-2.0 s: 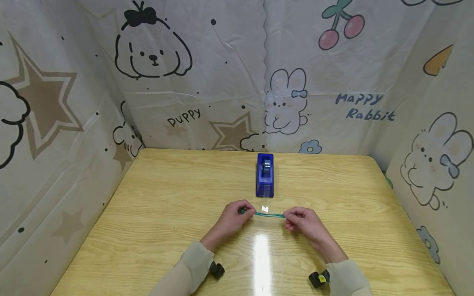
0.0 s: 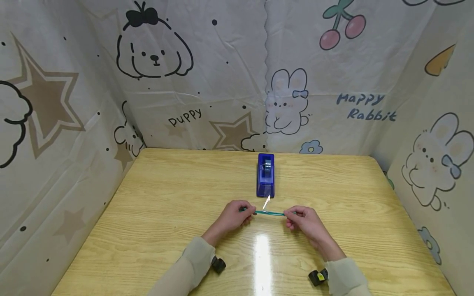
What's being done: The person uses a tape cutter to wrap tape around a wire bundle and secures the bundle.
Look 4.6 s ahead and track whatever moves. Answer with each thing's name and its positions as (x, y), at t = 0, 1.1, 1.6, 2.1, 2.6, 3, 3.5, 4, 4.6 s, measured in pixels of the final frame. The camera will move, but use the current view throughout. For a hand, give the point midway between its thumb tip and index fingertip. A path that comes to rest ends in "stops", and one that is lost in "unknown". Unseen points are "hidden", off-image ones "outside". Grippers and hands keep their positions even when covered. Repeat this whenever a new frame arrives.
right hand: (282, 212) (283, 212) (283, 210) (283, 205) (282, 209) (281, 208) (283, 202) stops

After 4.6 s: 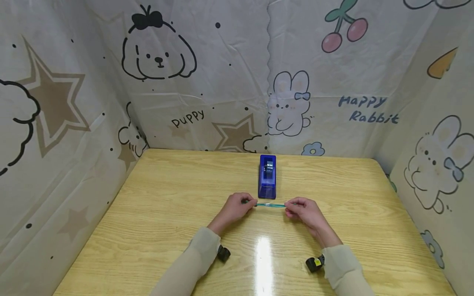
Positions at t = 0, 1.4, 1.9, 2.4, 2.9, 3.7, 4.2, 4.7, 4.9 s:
green wire bundle: (273, 206) (272, 202) (274, 202) (273, 201) (274, 200) (273, 198) stops
right hand: (283, 202) (284, 201) (285, 197) (283, 199) (284, 197) stops

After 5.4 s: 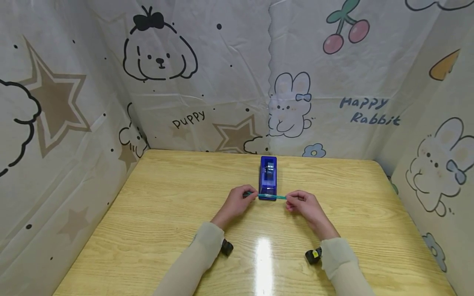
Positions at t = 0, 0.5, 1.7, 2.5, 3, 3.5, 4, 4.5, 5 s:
right hand: (285, 195) (285, 191) (269, 189) (268, 190) (268, 191) (269, 191) (274, 187) (276, 194) (276, 194)

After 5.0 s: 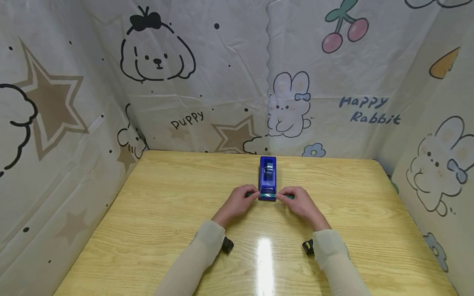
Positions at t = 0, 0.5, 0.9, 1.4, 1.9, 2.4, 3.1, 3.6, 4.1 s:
left hand: (259, 194) (259, 184) (261, 180) (264, 181) (266, 183) (266, 182) (265, 182) (254, 188) (255, 189)

